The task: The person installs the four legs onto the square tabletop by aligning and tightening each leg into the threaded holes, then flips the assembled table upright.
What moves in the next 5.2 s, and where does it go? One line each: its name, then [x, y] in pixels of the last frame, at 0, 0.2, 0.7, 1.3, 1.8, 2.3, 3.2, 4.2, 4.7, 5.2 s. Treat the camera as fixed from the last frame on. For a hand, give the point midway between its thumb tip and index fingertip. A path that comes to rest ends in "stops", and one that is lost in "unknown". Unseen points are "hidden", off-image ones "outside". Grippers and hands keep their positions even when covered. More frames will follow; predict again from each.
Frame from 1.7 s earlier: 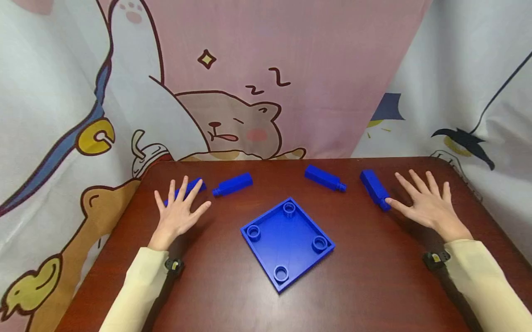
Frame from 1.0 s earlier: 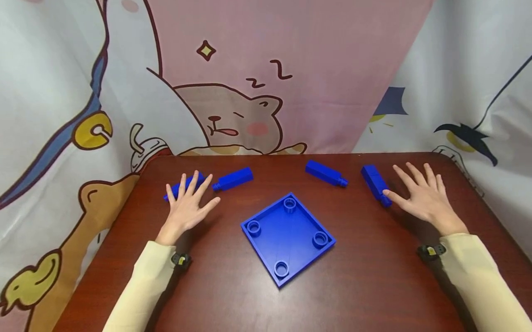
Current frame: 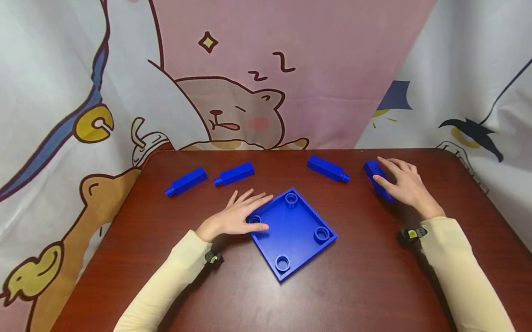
blue square tabletop: [289, 234] [290, 234] [291, 230] [293, 215] [293, 214] [296, 215] stops
blue table leg: [379, 181] [379, 180] [379, 180] [379, 176] [373, 169] [352, 171] [320, 171] [317, 176] stops
left hand: [275, 212] [270, 218] [268, 215] [268, 197] [266, 200] [269, 200] stops
right hand: [384, 168] [383, 167] [381, 173] [387, 171] [380, 162] [359, 166] [329, 168] [322, 171] [325, 166] [328, 167]

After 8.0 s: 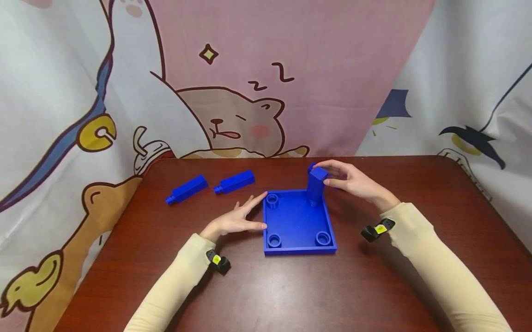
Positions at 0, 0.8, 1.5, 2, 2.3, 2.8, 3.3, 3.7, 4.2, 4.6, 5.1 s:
right hand: [325, 175] [327, 174] [324, 173] [328, 177] [327, 172] [322, 174] [324, 174] [324, 174] [322, 170] [331, 164] [333, 166]

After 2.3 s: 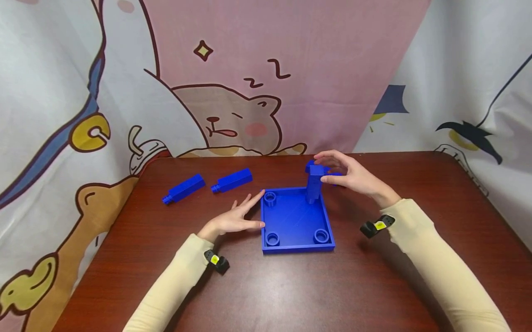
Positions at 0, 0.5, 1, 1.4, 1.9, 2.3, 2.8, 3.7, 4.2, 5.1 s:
blue table leg: [327, 172] [327, 172] [327, 172] [327, 172] [327, 172] [327, 172] [327, 172] [328, 172] [337, 173] [347, 181]
right hand: [324, 169] [319, 172] [322, 172] [322, 171] [320, 168] [328, 161] [331, 164] [327, 168] [336, 164] [350, 174]

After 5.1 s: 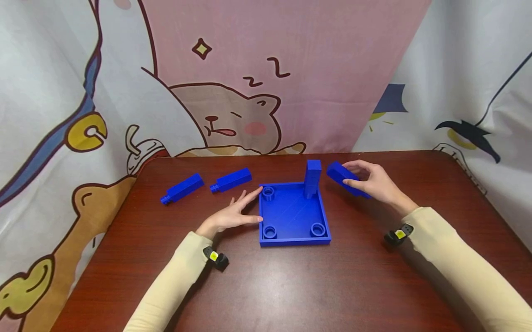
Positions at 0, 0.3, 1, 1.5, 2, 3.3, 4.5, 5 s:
blue table leg: [348, 181] [348, 189] [337, 200] [327, 206] [318, 210] [321, 217] stops
right hand: [349, 173] [350, 182] [340, 194] [332, 200] [327, 205] [328, 205] [327, 206] [334, 209]

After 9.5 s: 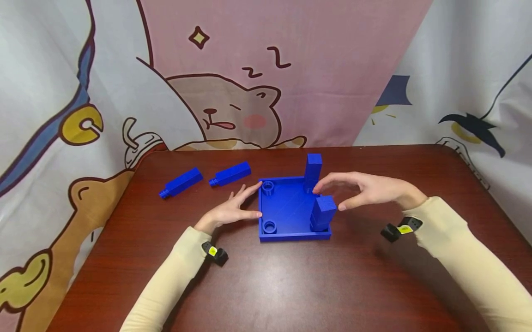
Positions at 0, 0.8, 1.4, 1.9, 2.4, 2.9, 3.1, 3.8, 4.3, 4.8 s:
blue table leg: [231, 173] [231, 173] [231, 173] [231, 173] [231, 173] [232, 173] [232, 174] [237, 171] [246, 164] [259, 161]

